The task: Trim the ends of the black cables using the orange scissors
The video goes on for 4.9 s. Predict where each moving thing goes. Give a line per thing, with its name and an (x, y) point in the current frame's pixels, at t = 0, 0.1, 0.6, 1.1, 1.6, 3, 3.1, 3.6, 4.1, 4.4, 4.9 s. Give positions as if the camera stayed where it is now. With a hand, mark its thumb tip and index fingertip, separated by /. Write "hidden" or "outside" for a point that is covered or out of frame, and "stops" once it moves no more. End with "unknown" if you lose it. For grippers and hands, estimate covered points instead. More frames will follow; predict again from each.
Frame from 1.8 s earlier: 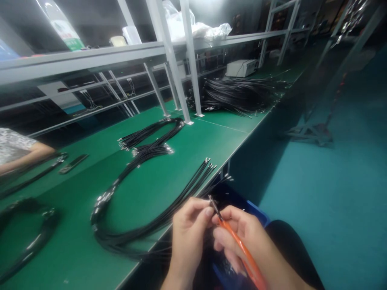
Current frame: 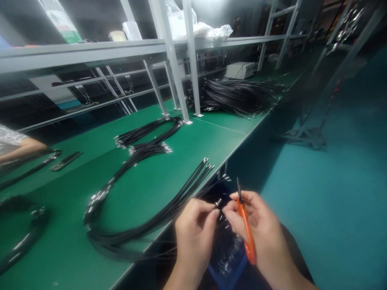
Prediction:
orange-handled scissors: (244, 219) (242, 215) (238, 215) (237, 219) (246, 229) (240, 213) (240, 214) (254, 208) (259, 212) (259, 211) (256, 212)
black cable with metal tips: hidden hidden hidden hidden hidden hidden hidden (131, 240) (144, 257) (150, 253) (149, 255)
left hand: (212, 211)/(213, 215) (213, 213)/(215, 218) (213, 213)/(214, 221) (211, 211)/(211, 218) (211, 214)/(205, 219) (173, 212)/(172, 213) (170, 210)/(170, 215) (163, 207)/(168, 203) (229, 208)/(232, 211) (232, 212)/(233, 219) (228, 215)/(234, 219)
right hand: (221, 209)/(229, 201) (218, 204)/(227, 195) (217, 207)/(225, 196) (222, 212)/(226, 198) (228, 239)/(221, 234) (221, 206)/(225, 201) (221, 206)/(225, 202) (234, 199)/(237, 195) (237, 202)/(243, 193) (237, 199)/(245, 190) (234, 200)/(243, 192)

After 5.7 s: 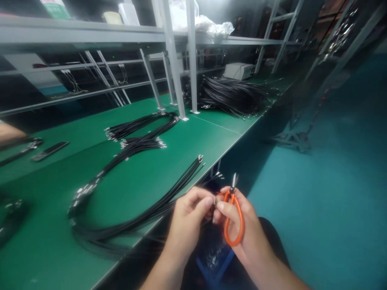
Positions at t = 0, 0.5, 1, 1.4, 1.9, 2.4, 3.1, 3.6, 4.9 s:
orange-handled scissors: (233, 212) (232, 208) (231, 206) (233, 201) (233, 201) (223, 209) (226, 233) (225, 231) (230, 235)
left hand: (211, 199)/(211, 206) (207, 201)/(206, 205) (196, 202)/(203, 198) (208, 206)/(205, 210) (207, 202)/(203, 209) (211, 207)/(207, 211) (202, 203)/(201, 203) (205, 205)/(204, 206) (204, 203)/(205, 205)
right hand: (215, 202)/(220, 194) (215, 198)/(221, 193) (215, 195)/(221, 190) (215, 190)/(222, 185) (216, 192)/(225, 183) (211, 205)/(210, 198) (200, 229)/(205, 221) (199, 224)/(210, 220) (211, 232)/(218, 227)

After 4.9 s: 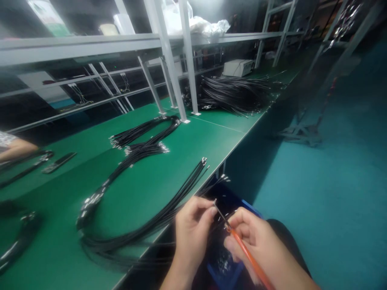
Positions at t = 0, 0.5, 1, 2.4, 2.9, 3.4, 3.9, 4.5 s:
orange-handled scissors: (241, 244) (240, 214) (241, 216) (265, 229) (254, 216) (267, 206) (260, 209) (253, 213)
black cable with metal tips: (135, 261) (138, 259) (137, 263) (143, 252) hidden hidden hidden hidden
black cable with metal tips: hidden hidden hidden hidden hidden (130, 241) (145, 250) (138, 250)
left hand: (211, 209)/(211, 211) (219, 216)/(220, 222) (216, 212)/(213, 218) (231, 234)/(234, 239) (174, 218)/(179, 222) (199, 190)/(204, 183) (230, 216)/(229, 219) (225, 224)/(231, 224)
right hand: (220, 241)/(227, 236) (221, 205)/(232, 195) (222, 208)/(232, 197) (234, 229)/(242, 215) (230, 209)/(235, 199) (245, 196)/(249, 186) (238, 201)/(247, 190) (231, 201)/(239, 192)

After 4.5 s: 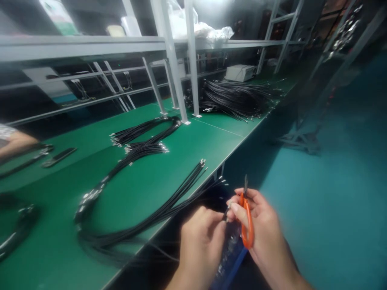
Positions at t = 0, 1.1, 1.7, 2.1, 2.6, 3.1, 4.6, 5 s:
orange-handled scissors: (246, 213) (235, 218) (232, 215) (232, 212) (228, 209) (227, 208) (228, 245) (227, 243)
left hand: (219, 223)/(225, 224) (215, 210)/(215, 215) (201, 207)/(205, 203) (201, 210)/(207, 204) (209, 213)/(207, 211) (208, 211)/(203, 212) (198, 208)/(199, 209) (204, 211)/(204, 211)
right hand: (226, 202)/(234, 194) (217, 209)/(222, 200) (217, 204)/(221, 197) (215, 201)/(221, 194) (213, 200)/(219, 194) (205, 198)/(217, 190) (202, 243)/(204, 232) (196, 235)/(204, 227)

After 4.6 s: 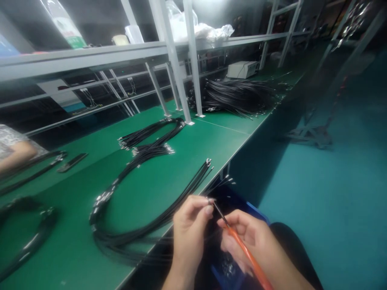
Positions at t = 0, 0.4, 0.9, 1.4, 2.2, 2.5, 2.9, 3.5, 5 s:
orange-handled scissors: (241, 244) (239, 241) (244, 242) (247, 244) (240, 216) (234, 221) (262, 234) (256, 224) (267, 208)
left hand: (208, 207)/(209, 208) (214, 210)/(214, 210) (216, 208)/(217, 210) (216, 209)/(217, 211) (221, 213)/(225, 217) (218, 213)/(223, 214) (215, 208)/(215, 211) (219, 214)/(219, 220) (236, 206)/(238, 208)
right hand: (214, 242)/(215, 231) (207, 234)/(215, 225) (216, 228)/(222, 229) (216, 233)/(222, 230) (229, 208)/(231, 197) (230, 220)/(222, 214) (239, 249)/(230, 229) (236, 235)/(226, 227) (245, 200)/(251, 189)

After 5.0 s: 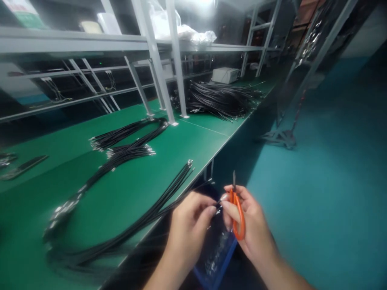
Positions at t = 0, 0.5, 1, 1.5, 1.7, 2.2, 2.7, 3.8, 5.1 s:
orange-handled scissors: (236, 208) (233, 209) (224, 212) (219, 218) (218, 216) (214, 212) (211, 209) (208, 214) (212, 241)
black cable with metal tips: (118, 256) (123, 254) (118, 257) (109, 261) (108, 260) (107, 260) (108, 259) (106, 261) (109, 258)
left hand: (210, 208)/(212, 210) (209, 216)/(212, 220) (204, 216)/(206, 223) (199, 214)/(199, 218) (193, 210)/(195, 215) (187, 212)/(192, 203) (194, 214)/(192, 216) (193, 214)/(193, 217) (191, 214)/(190, 214)
right hand: (218, 201)/(224, 190) (215, 201)/(223, 192) (208, 204)/(212, 197) (202, 212)/(207, 202) (201, 211)/(206, 201) (199, 206)/(204, 196) (196, 203)/(202, 194) (192, 210)/(194, 201) (183, 236)/(192, 233)

